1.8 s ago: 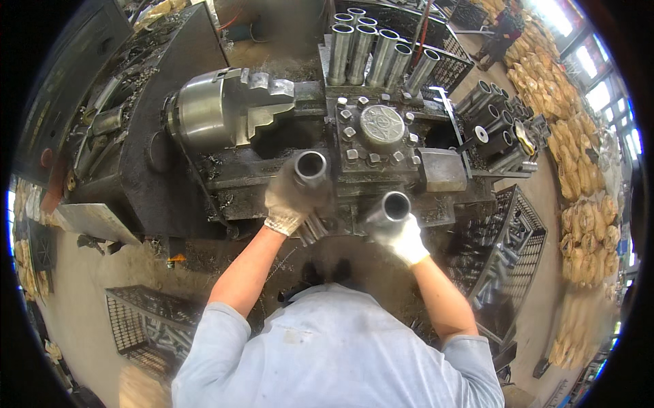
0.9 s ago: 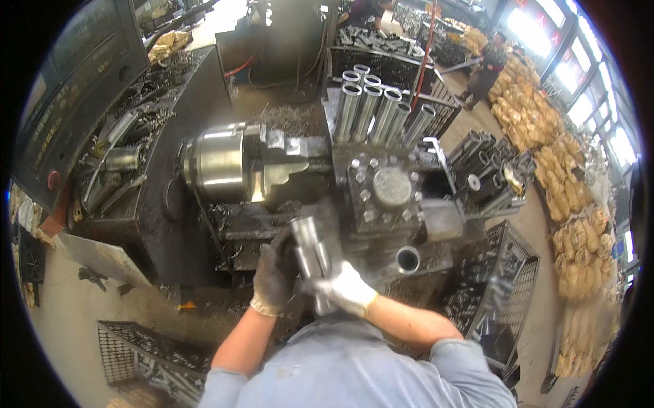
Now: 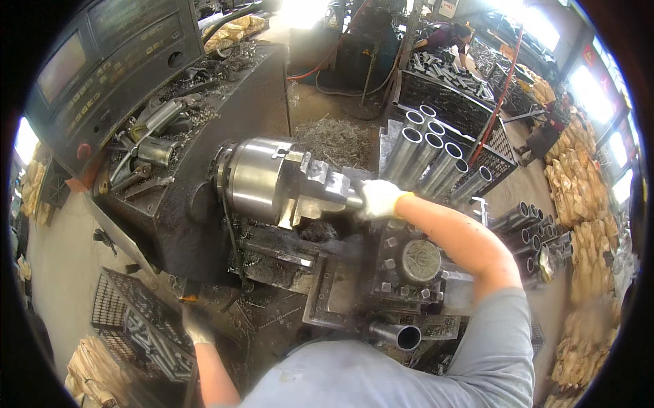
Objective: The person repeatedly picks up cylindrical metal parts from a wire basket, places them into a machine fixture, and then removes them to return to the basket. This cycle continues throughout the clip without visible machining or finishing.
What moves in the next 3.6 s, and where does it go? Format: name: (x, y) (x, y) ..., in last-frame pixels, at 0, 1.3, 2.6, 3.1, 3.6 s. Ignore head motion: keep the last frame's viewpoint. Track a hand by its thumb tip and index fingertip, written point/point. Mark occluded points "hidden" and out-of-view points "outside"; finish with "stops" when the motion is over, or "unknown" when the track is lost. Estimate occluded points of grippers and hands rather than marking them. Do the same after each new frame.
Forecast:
flared steel tube: (354, 202) (351, 220) hidden hidden hidden
left hand: (181, 302)/(192, 305) (144, 185)/(130, 161) outside outside outside
right hand: (361, 219)/(362, 195) (442, 344)/(448, 328) outside outside unknown

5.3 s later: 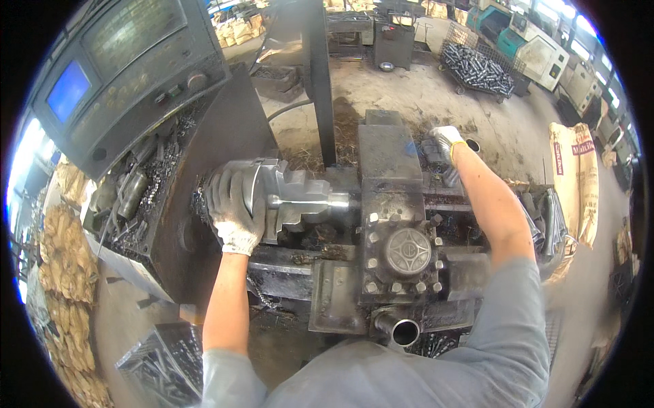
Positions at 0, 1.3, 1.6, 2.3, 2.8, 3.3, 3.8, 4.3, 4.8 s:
flared steel tube: (395, 327) (395, 327) (395, 327) (341, 353) (296, 312) (346, 181) (346, 195) (338, 202) (338, 202)
flared steel tube: (335, 201) (329, 309) (353, 312) hidden hidden hidden hidden hidden hidden
split steel clamping sleeve: hidden (328, 305) (329, 321) (318, 331) (311, 300) (356, 177) hidden hidden hidden
left hand: (258, 198)/(239, 171) (342, 317)/(339, 288) (323, 300)/(335, 300) (301, 315)/(327, 319) (277, 282)/(304, 279) (295, 280)/(291, 267) (197, 327)/(206, 327) (196, 323)/(196, 321) (187, 129)/(161, 100)
right hand: (404, 161)/(407, 168) (335, 328)/(336, 320) (361, 352)/(366, 337) (345, 338)/(350, 314) (318, 311)/(328, 296) (379, 187)/(372, 162) (360, 214)/(360, 199) (369, 194)/(366, 164) (365, 329)/(359, 316)

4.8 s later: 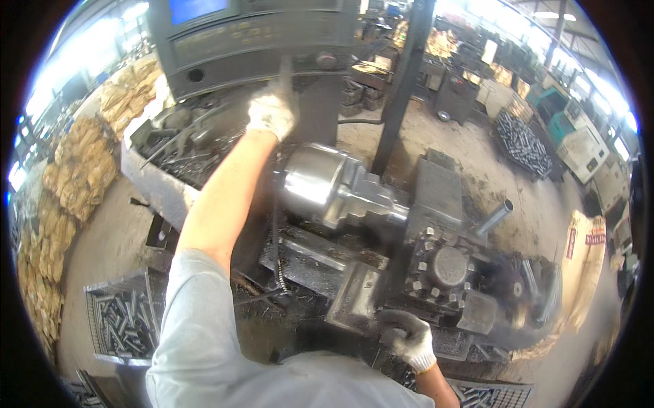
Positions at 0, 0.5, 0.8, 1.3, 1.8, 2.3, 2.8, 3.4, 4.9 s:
flared steel tube: hidden hidden hidden hidden hidden (141, 313) (136, 319) (108, 374) hidden
flared steel tube: hidden hidden hidden hidden hidden hidden (137, 311) (112, 375) hidden
left hand: (293, 97)/(281, 60) (268, 347)/(263, 343) outside unknown
right hand: (385, 329)/(383, 316) (314, 348)/(308, 339) (241, 387)/(237, 382) outside (154, 363)/(155, 360) (148, 314)/(155, 317) (143, 313)/(145, 315) (118, 373)/(116, 373) unknown

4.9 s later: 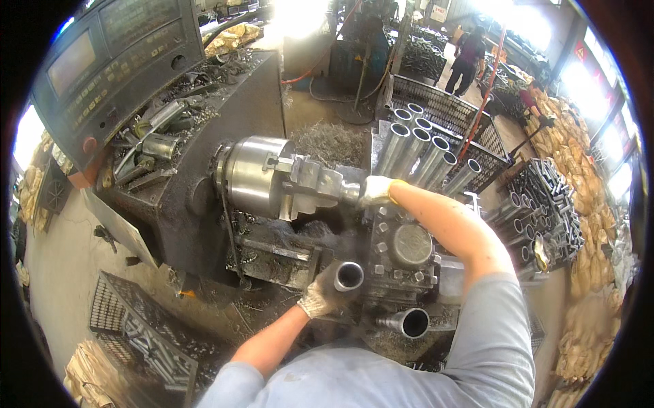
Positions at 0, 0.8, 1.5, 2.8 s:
flared steel tube: (350, 191) (353, 197) (327, 303) (329, 351)
left hand: (357, 292)/(349, 267) (278, 184)/(263, 153) (296, 292)/(300, 257) (339, 348)/(345, 334)
right hand: (369, 208)/(373, 202) (362, 207)/(361, 209) (324, 334)/(330, 313) (390, 321)/(393, 309)

